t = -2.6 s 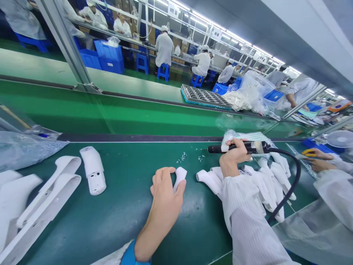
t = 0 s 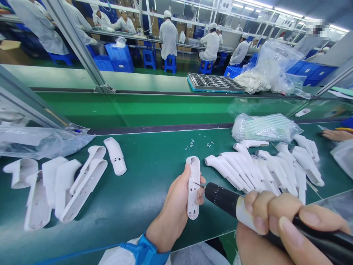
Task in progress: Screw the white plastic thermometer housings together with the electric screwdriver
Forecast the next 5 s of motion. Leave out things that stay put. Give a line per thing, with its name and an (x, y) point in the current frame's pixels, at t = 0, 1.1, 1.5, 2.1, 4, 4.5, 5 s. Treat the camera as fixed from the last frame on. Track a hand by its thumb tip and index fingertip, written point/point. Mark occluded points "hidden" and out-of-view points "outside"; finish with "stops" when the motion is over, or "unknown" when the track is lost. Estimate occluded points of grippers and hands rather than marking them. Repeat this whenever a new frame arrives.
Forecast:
black electric screwdriver: (281, 225) (273, 227) (287, 206) (265, 146) hidden hidden (272, 196)
white thermometer housing: (193, 188) (195, 187) (203, 177) (223, 183) (212, 185) stops
white thermometer housing: (116, 156) (116, 156) (116, 156) (116, 156) (116, 156) (123, 146) (183, 169)
left hand: (193, 160)/(203, 177) (195, 161)/(202, 182) (203, 168)/(205, 180) (217, 175)/(211, 177) (192, 172)/(191, 168) (124, 149)/(119, 150) (180, 150)/(188, 158)
right hand: (299, 216)/(316, 210) (259, 209)/(287, 229) (282, 197)/(299, 200) (259, 135)/(266, 137) unknown

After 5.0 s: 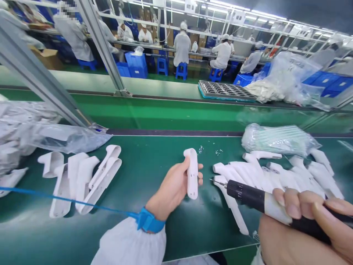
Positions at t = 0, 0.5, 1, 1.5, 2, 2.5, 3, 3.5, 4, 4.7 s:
black electric screwdriver: (287, 212) (277, 216) (270, 209) (270, 218) (251, 156) (246, 155) (267, 172) (280, 185) (294, 204) (284, 217)
white thermometer housing: (192, 174) (198, 183) (198, 183) (200, 183) (176, 177) (177, 177) (178, 176) stops
left hand: (190, 155)/(198, 164) (196, 162)/(207, 174) (198, 161)/(207, 175) (205, 163)/(204, 179) (175, 184)/(172, 170) (180, 179)/(177, 167) (197, 165)/(200, 171) (198, 167)/(202, 174) (204, 181)/(204, 189) (197, 181)/(196, 207)
right hand: (312, 215)/(332, 216) (265, 199)/(282, 202) (261, 195)/(278, 199) (250, 199)/(270, 206) (244, 144)/(251, 149) (240, 144)/(247, 146) (260, 160)/(269, 162) (280, 173)/(287, 173) (307, 199)/(311, 194) (299, 206)/(305, 205)

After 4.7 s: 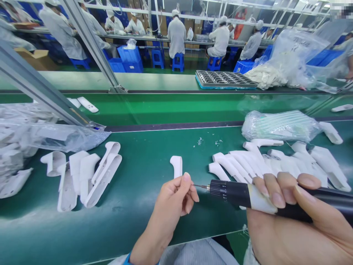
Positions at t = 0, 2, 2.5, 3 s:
black electric screwdriver: (281, 201) hidden hidden (253, 219)
white thermometer housing: (177, 169) (195, 189) (205, 189) (190, 177)
left hand: (195, 171)/(195, 196) (193, 160)/(206, 184) (205, 163)/(210, 185) (198, 175)/(187, 175)

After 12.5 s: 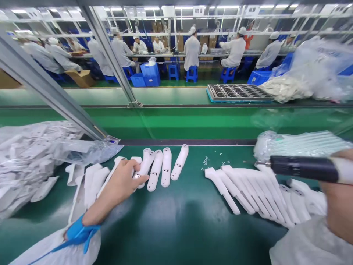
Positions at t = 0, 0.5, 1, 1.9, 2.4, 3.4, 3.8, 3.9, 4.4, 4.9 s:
white thermometer housing: hidden (291, 212) (291, 212) (337, 207) outside stops
white thermometer housing: hidden (306, 213) (306, 213) (306, 213) (307, 209) (297, 212) stops
white thermometer housing: hidden hidden hidden (319, 200) (319, 200) (314, 205) (313, 208) (303, 207) (305, 211) (305, 211)

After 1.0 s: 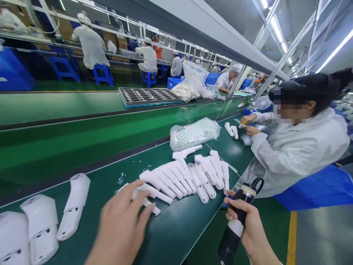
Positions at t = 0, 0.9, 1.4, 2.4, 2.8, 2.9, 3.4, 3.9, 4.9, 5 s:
black electric screwdriver: (236, 221) (229, 220) (226, 218) (230, 218) (252, 198) (246, 190) (241, 174) (248, 173) (249, 207) (250, 205)
white thermometer housing: (198, 184) (205, 172) (212, 172) stops
white thermometer housing: hidden (208, 167) (208, 167) (208, 172) (209, 174) (205, 177) (207, 178) (207, 178) (209, 174) (209, 174)
white thermometer housing: (226, 177) (226, 177) (226, 177) (226, 177) (230, 173) (229, 172) (228, 165) (227, 162) stops
right hand: (229, 198)/(229, 192) (223, 201)/(218, 191) (221, 199)/(216, 191) (224, 204)/(217, 194) (242, 182)/(238, 173) (236, 175)/(232, 167) (230, 165)/(231, 164) (236, 163)/(232, 155) (239, 193)/(229, 179) (239, 191)/(230, 178)

